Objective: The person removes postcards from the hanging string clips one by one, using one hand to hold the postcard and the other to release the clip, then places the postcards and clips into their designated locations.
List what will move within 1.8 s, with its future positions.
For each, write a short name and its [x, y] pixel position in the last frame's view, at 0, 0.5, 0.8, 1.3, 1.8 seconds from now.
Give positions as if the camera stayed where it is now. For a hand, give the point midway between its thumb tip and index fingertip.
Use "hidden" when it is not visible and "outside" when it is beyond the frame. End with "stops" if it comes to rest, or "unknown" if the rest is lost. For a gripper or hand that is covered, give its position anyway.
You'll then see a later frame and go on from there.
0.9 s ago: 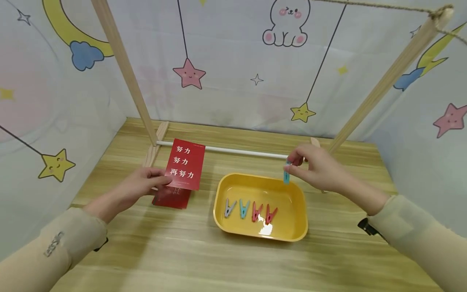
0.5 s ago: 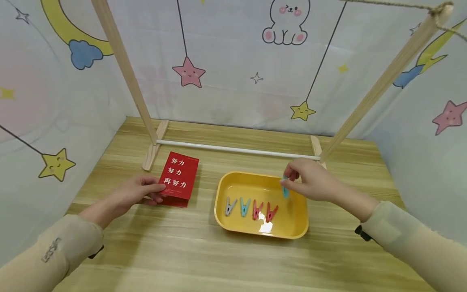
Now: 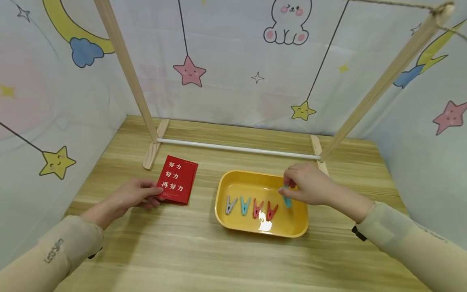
blue clothespin: [287, 197] [287, 206] [287, 211] [288, 217] [288, 217]
right hand: [279, 189] [281, 196] [282, 201] [281, 206] [281, 206]

